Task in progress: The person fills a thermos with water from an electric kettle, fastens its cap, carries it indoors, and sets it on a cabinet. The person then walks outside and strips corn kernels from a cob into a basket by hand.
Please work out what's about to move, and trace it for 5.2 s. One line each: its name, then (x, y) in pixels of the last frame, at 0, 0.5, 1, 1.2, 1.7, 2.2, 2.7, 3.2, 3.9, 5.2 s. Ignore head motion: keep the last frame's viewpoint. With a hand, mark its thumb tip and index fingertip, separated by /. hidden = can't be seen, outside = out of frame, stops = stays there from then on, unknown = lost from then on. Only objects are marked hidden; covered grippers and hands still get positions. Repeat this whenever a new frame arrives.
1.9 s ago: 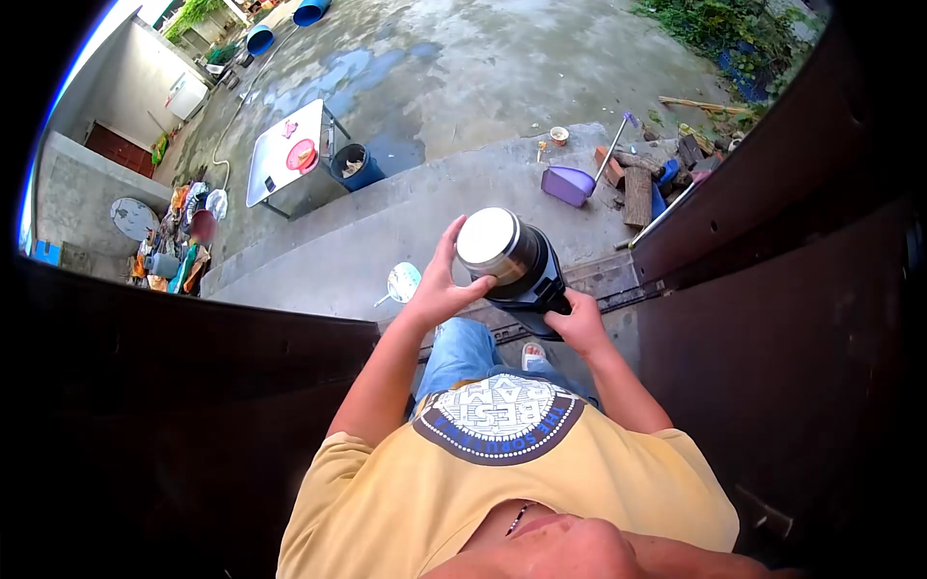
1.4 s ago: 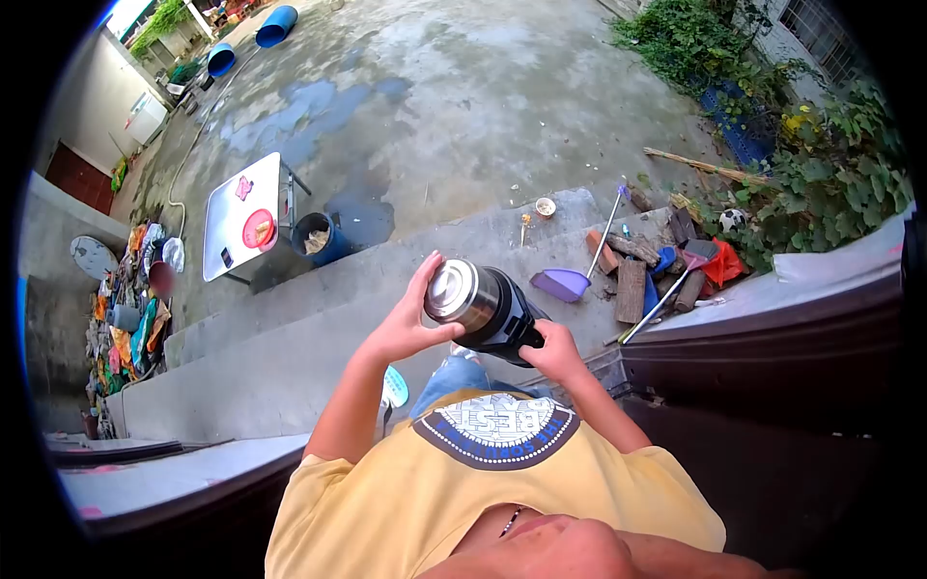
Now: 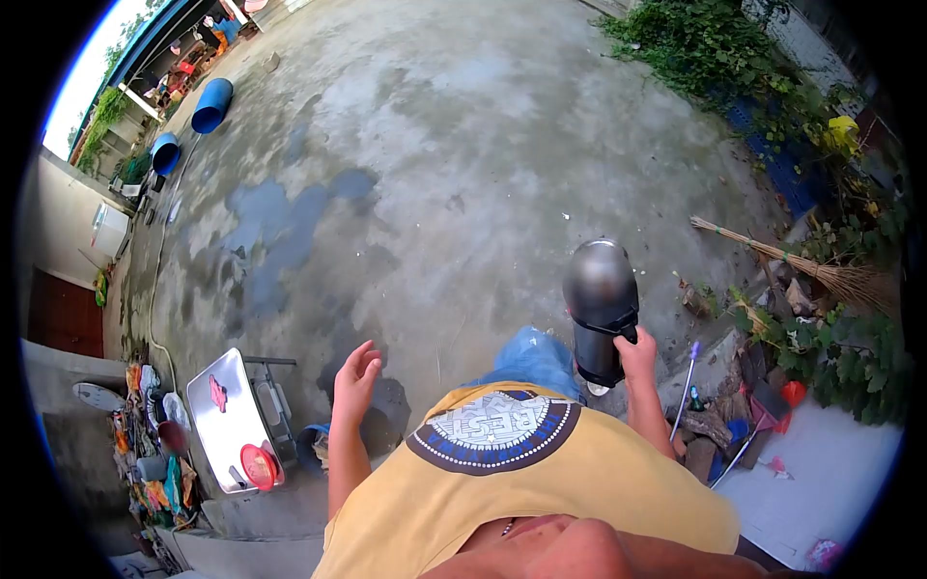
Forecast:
black and steel thermos: (603, 318) (591, 152) (580, 51) (578, 30) outside outside outside outside outside outside
steel thermos cap: (600, 271) (593, 133) (582, 41) (578, 22) outside outside outside outside outside outside
left hand: (378, 360)/(370, 341) (439, 160)/(436, 160) (505, 16)/(505, 16) outside outside outside outside outside outside outside
right hand: (619, 338)/(621, 339) (598, 165)/(600, 166) (587, 58)/(588, 58) (584, 35)/(586, 36) outside outside outside outside outside outside

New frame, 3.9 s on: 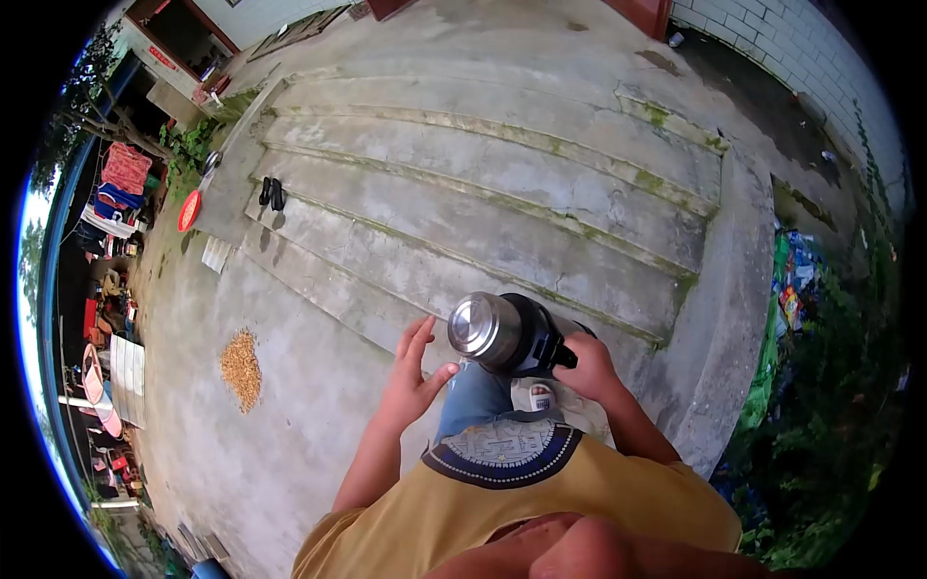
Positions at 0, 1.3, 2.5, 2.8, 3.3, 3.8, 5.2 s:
black and steel thermos: (524, 337) outside outside outside outside outside outside
steel thermos cap: (484, 327) outside outside outside outside outside outside
left hand: (458, 368)/(432, 316) outside outside outside outside outside outside
right hand: (557, 366)/(565, 357) (507, 1)/(517, 4) outside outside outside outside outside

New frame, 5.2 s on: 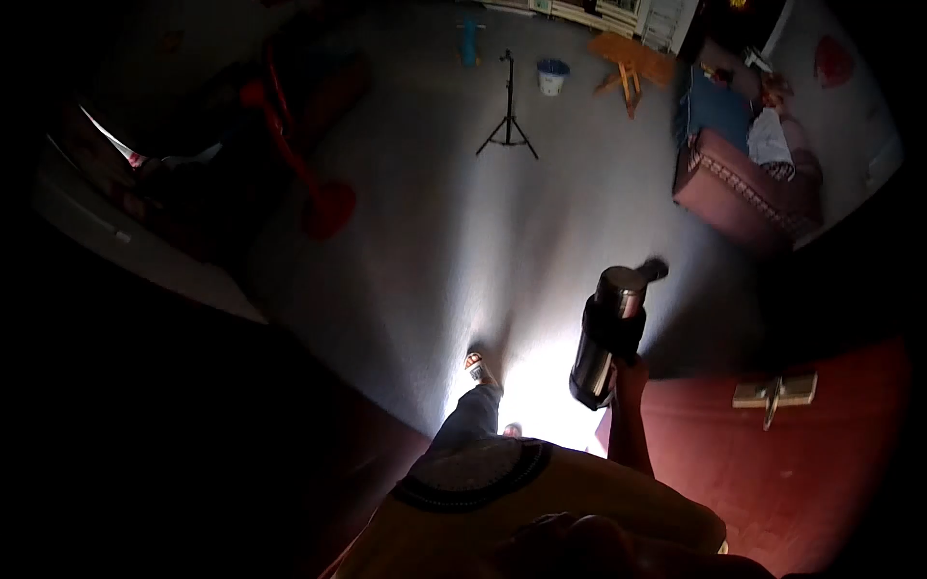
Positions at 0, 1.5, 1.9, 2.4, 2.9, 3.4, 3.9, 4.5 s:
black and steel thermos: (608, 339) (441, 37) (462, 15) outside outside outside outside outside
steel thermos cap: (621, 291) (428, 27) (456, 4) outside outside outside outside outside
left hand: (380, 401)/(373, 387) (385, 79)/(385, 81) (427, 18)/(430, 20) (437, 4)/(437, 6) outside outside outside outside
right hand: (615, 356)/(618, 355) (459, 51)/(460, 51) (473, 27)/(475, 28) (500, 10)/(503, 12) outside/(531, 2) outside/(554, 2) outside outside

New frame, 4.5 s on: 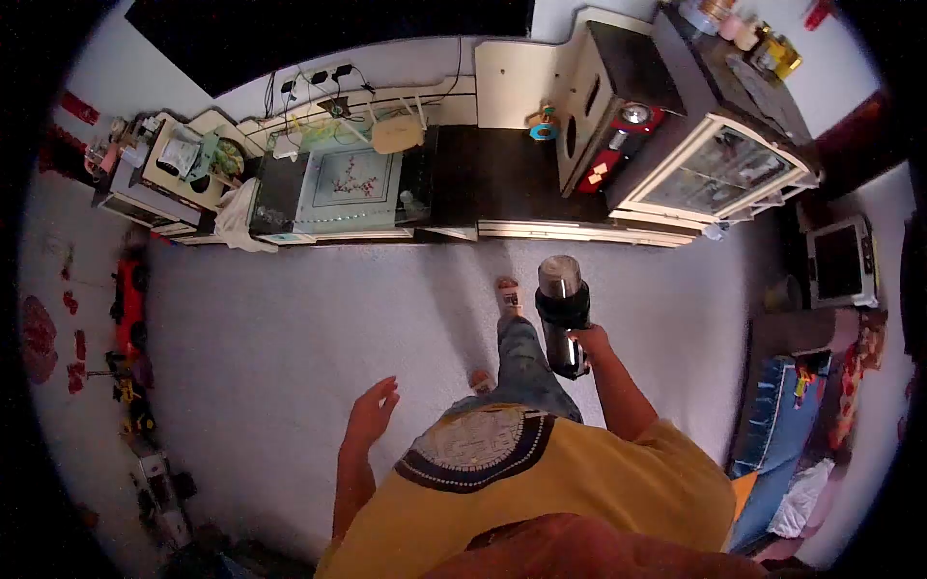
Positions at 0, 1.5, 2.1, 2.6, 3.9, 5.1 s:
black and steel thermos: (563, 316) (518, 137) (518, 137) hidden hidden hidden
steel thermos cap: (559, 276) (521, 119) (521, 119) hidden hidden hidden
left hand: (396, 397)/(393, 380) (454, 230)/(464, 224) (576, 507)/(573, 506) outside outside outside
right hand: (569, 337)/(571, 331) (550, 235)/(547, 244) (506, 555)/(506, 550) outside outside unknown

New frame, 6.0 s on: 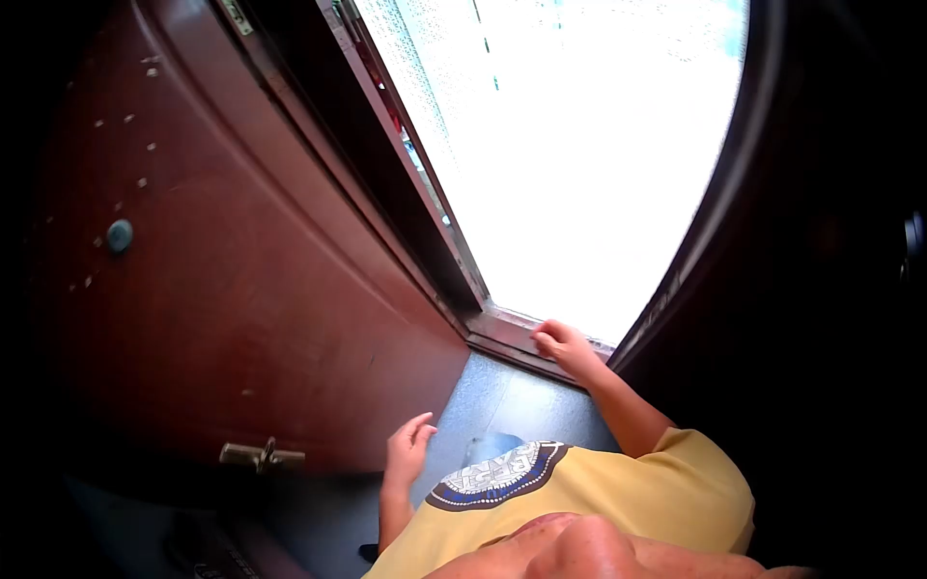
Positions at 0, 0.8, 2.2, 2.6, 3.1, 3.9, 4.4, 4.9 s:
cream patterned strip curtain: (565, 159) (527, 170) hidden hidden hidden hidden hidden hidden
left hand: (434, 430)/(435, 419) (530, 209)/(525, 175) (561, 81)/(562, 82) (559, 63)/(562, 64) (561, 59)/(562, 62) (568, 55)/(570, 56) (554, 61)/(556, 62) (571, 61)/(574, 58)
right hand: (542, 336)/(538, 340) (657, 221)/(681, 201) (622, 105)/(622, 113) (608, 64)/(610, 72) (598, 70)/(599, 73) (597, 65)/(597, 67) (585, 65)/(585, 66) (565, 51)/(562, 48)

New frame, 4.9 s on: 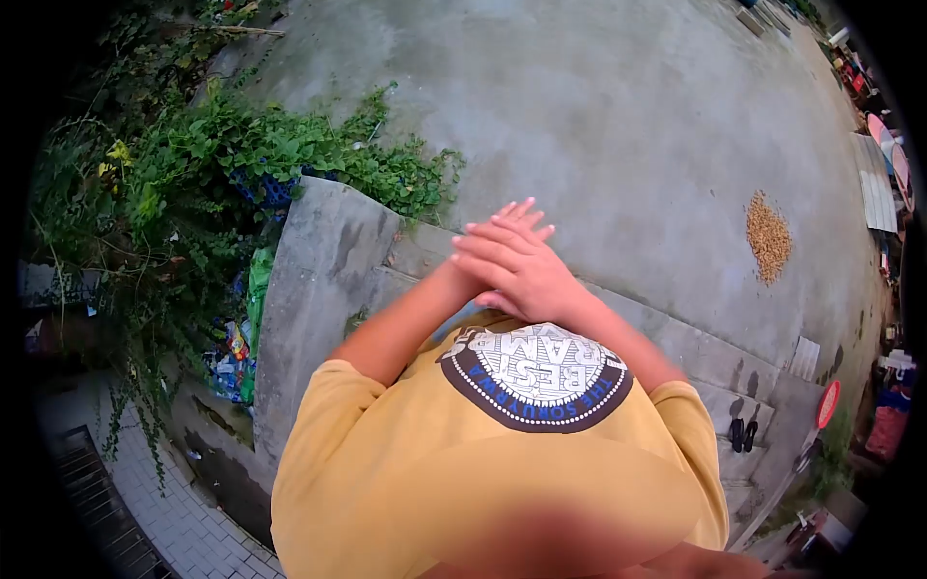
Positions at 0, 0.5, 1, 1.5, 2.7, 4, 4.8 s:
left hand: (527, 263)/(551, 231) (483, 64)/(493, 52) outside outside outside outside outside
right hand: (482, 292)/(464, 258) (566, 83)/(570, 78) outside outside outside outside outside

